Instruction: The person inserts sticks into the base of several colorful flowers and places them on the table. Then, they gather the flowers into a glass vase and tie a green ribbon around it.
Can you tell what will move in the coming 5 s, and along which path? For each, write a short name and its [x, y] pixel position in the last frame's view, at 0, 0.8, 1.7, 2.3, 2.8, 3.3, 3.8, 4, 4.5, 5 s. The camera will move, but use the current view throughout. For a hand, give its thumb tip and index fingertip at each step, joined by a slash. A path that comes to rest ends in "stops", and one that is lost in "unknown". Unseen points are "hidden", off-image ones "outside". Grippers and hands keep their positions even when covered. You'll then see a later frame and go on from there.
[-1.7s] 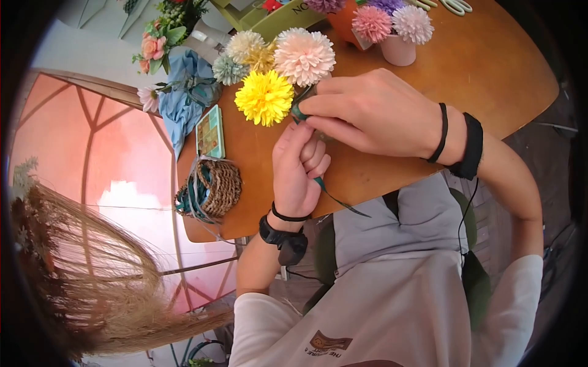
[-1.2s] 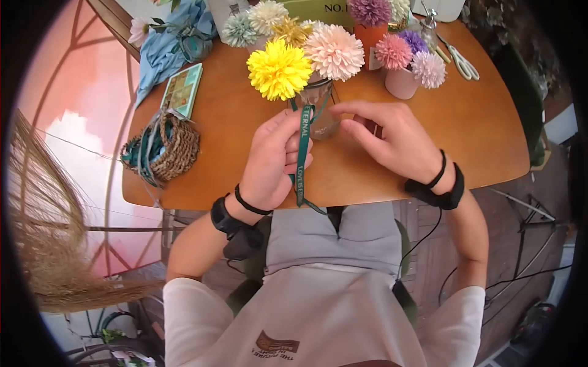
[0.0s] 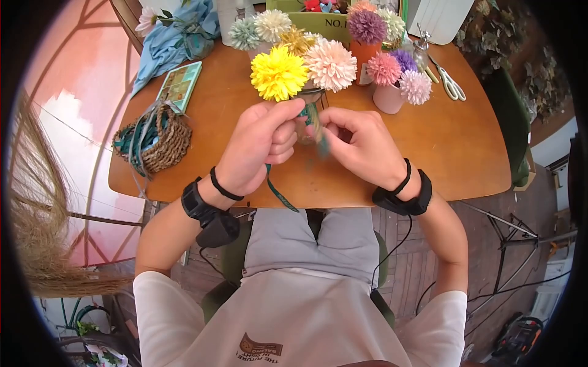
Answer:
green printed ribbon: [309, 114] [307, 99] [300, 103] [304, 107] [301, 108] stops
left hand: [296, 102]/[293, 122] [277, 98]/[285, 96] [268, 103]/[272, 103] [270, 103]/[269, 106] [268, 105]/[264, 109] [265, 98]/[269, 89] [269, 110]/[274, 96] [263, 109]/[268, 94] [278, 116]/[277, 97] [278, 107]/[276, 98]
right hand: [316, 131]/[316, 126] [363, 112]/[365, 116] [316, 109]/[324, 116] [316, 113]/[323, 118] [316, 114]/[326, 121] [316, 117]/[326, 124] [317, 115]/[325, 122] [316, 115]/[322, 121] stops

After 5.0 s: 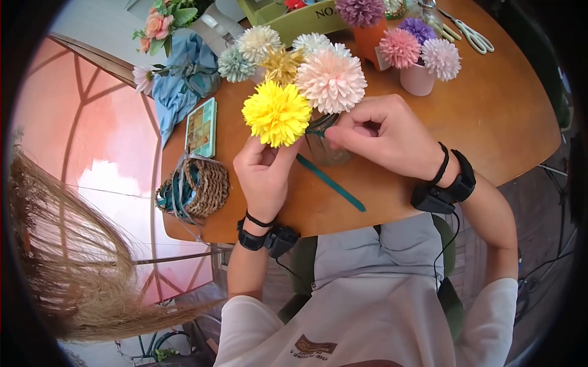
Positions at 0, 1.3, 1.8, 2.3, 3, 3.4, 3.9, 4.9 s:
green printed ribbon: [316, 133] [322, 128] [320, 127] [317, 127] [321, 114] [321, 103] [321, 106] [320, 110]
left hand: [295, 138]/[289, 128] [294, 136]/[287, 113] [292, 136]/[295, 119] [296, 136]/[298, 123] [306, 132]/[309, 123] [297, 119]/[306, 121] [286, 117]/[296, 121] [272, 118]/[270, 114]
right hand: [333, 136]/[344, 143] [332, 135]/[341, 132] [342, 121]/[340, 125] [331, 134]/[336, 132] [334, 115]/[339, 105] [336, 106]/[334, 98] [338, 107]/[335, 108] [335, 146]/[319, 148]

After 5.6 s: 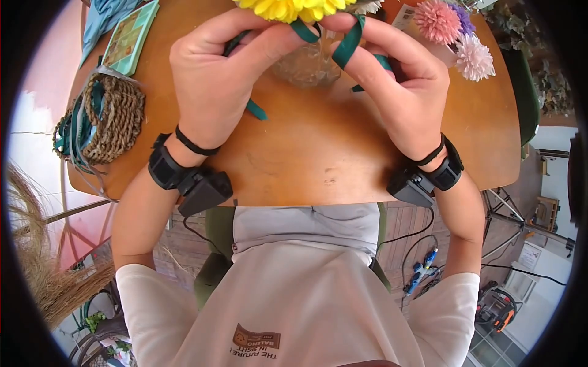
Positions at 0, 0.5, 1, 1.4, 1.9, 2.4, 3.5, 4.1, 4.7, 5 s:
left hand: [268, 31]/[270, 16] [281, 46]/[280, 31] [297, 48]/[298, 24] [309, 49]/[301, 27] [285, 40]/[284, 27] [278, 41]/[286, 44] [266, 41]/[273, 40] [279, 37]/[284, 35] [261, 35]/[269, 39] [252, 16]/[264, 9]
right hand: [347, 51]/[336, 20] [357, 40]/[355, 22] [354, 40]/[349, 19] [350, 40]/[335, 19] [342, 37]/[339, 16] [340, 43]/[338, 13] [349, 40]/[362, 25] [354, 41]/[357, 26] [356, 32]/[365, 20] [365, 29]/[371, 20]

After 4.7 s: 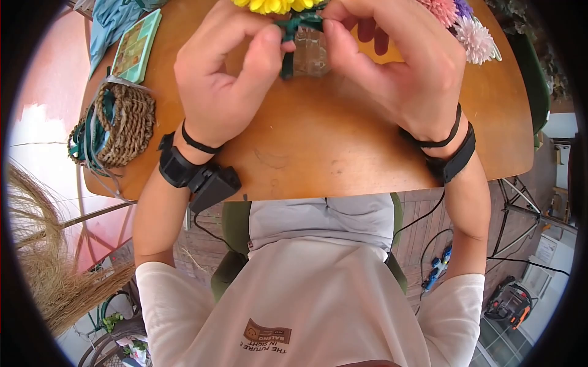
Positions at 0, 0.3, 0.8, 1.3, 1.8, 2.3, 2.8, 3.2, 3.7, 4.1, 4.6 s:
green printed ribbon: [300, 23] [298, 18] [296, 19] [305, 19] [307, 22] [306, 23] [306, 23] [307, 25] [309, 19] [311, 19] [307, 22]
left hand: [254, 35]/[264, 39] [244, 19]/[256, 11] [262, 6]/outside [262, 1]/outside [247, 2]/outside outside [240, 13]/[248, 16] [257, 22]/[255, 10] [275, 29]/[268, 19] [293, 50]/[282, 42] [294, 54]/[282, 50]
right hand: [341, 21]/[345, 9] [350, 18]/[352, 8] [337, 26]/outside [355, 16]/outside [376, 4]/outside [379, 3]/outside [404, 8]/outside [357, 58]/[360, 21] [357, 20]/[359, 4] [352, 5]/outside [359, 15]/[373, 3]

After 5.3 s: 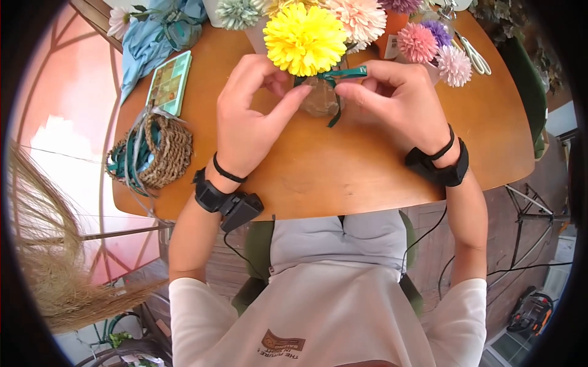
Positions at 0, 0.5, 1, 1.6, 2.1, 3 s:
green printed ribbon: [326, 77] [320, 75] [319, 83] [321, 78] [313, 80] [327, 66]
left hand: [300, 88]/[291, 74] [293, 84]/[291, 75] [285, 84]/[286, 75] [272, 60]/[277, 54] [291, 83]/[279, 49] [280, 63]/[277, 42]
right hand: [345, 90]/[355, 88] [331, 115]/[340, 113] [328, 102]/[339, 124] [353, 95]/[361, 102] [353, 101]/[359, 82] [365, 62]/[369, 58]

